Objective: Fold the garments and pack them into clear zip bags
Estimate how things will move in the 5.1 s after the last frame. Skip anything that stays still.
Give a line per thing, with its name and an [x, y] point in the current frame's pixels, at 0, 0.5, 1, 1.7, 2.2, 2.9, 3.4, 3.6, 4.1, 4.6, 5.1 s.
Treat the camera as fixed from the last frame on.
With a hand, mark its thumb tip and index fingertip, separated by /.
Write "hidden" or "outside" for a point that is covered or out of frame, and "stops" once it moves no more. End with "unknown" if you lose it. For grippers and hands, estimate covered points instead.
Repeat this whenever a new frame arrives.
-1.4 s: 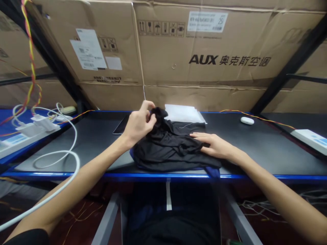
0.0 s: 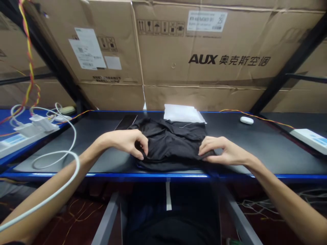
black garment: [173, 144] [173, 139] [178, 133] [174, 138] stops
left hand: [145, 159]/[146, 157] [159, 125]/[165, 120] [168, 117]/[168, 113] [172, 146]/[174, 130] unknown
right hand: [204, 159]/[200, 157] [201, 142]/[198, 137] [204, 120]/[206, 119] [181, 145]/[177, 130] [180, 148]/[176, 131] stops

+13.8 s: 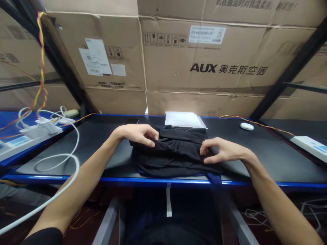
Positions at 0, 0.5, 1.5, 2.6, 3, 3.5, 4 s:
black garment: [177, 148] [176, 141] [171, 139] [181, 138] [186, 136] [200, 146] [193, 141]
left hand: [155, 148]/[153, 146] [156, 135]/[152, 136] [149, 126]/[147, 126] [170, 139]/[154, 142] [172, 130]/[168, 131] [205, 156]/[205, 145] [169, 146]/[169, 133]
right hand: [205, 162]/[205, 158] [205, 144]/[207, 146] [183, 157]/[176, 146] [201, 151]/[194, 142] [209, 143]/[202, 136] [216, 154]/[211, 145] [199, 146]/[191, 133]

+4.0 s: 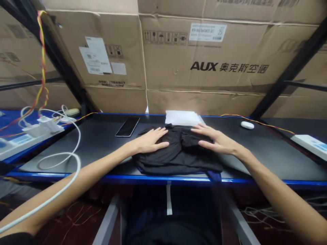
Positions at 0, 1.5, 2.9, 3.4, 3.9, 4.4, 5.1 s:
black garment: [193, 140] [194, 142] [197, 137] [182, 142] [180, 139] [176, 134] [176, 135]
clear zip bag: [183, 118] [183, 118] [175, 125] stops
left hand: [170, 145]/[169, 132] [173, 131]/[174, 124] [168, 133]/[167, 133] [168, 136]/[172, 133] [167, 134]/[171, 131] [167, 135]/[168, 135] [166, 136]/[168, 136]
right hand: [199, 144]/[191, 132] [199, 157]/[185, 137] [200, 143]/[189, 134] [186, 153]/[172, 142] [183, 147]/[171, 138] [178, 135]/[175, 132] [183, 136]/[174, 134]

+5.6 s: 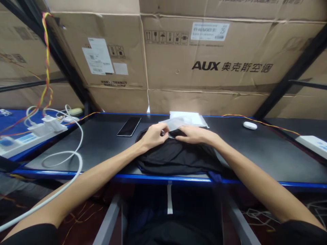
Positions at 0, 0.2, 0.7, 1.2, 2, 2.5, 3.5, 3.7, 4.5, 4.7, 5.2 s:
black garment: [177, 133] [177, 133] [176, 132] [176, 132] [174, 132] [174, 132] [175, 130] [175, 130] [176, 129] [176, 132] [172, 125]
left hand: [166, 134]/[169, 133] [166, 133]/[169, 133] [165, 134]/[167, 134] [164, 135]/[167, 136] [154, 132]/[170, 124] [175, 141]/[177, 133] [168, 137]/[167, 138] [166, 136]/[165, 138] unknown
right hand: [177, 138]/[177, 134] [185, 134]/[175, 132] [177, 133]/[176, 133] [180, 134]/[176, 133] [193, 138]/[185, 135] [190, 139]/[184, 138] [194, 140]/[187, 139] [194, 139]/[187, 138] [199, 139]/[192, 138] [199, 138]/[191, 136] [193, 140]/[188, 133]

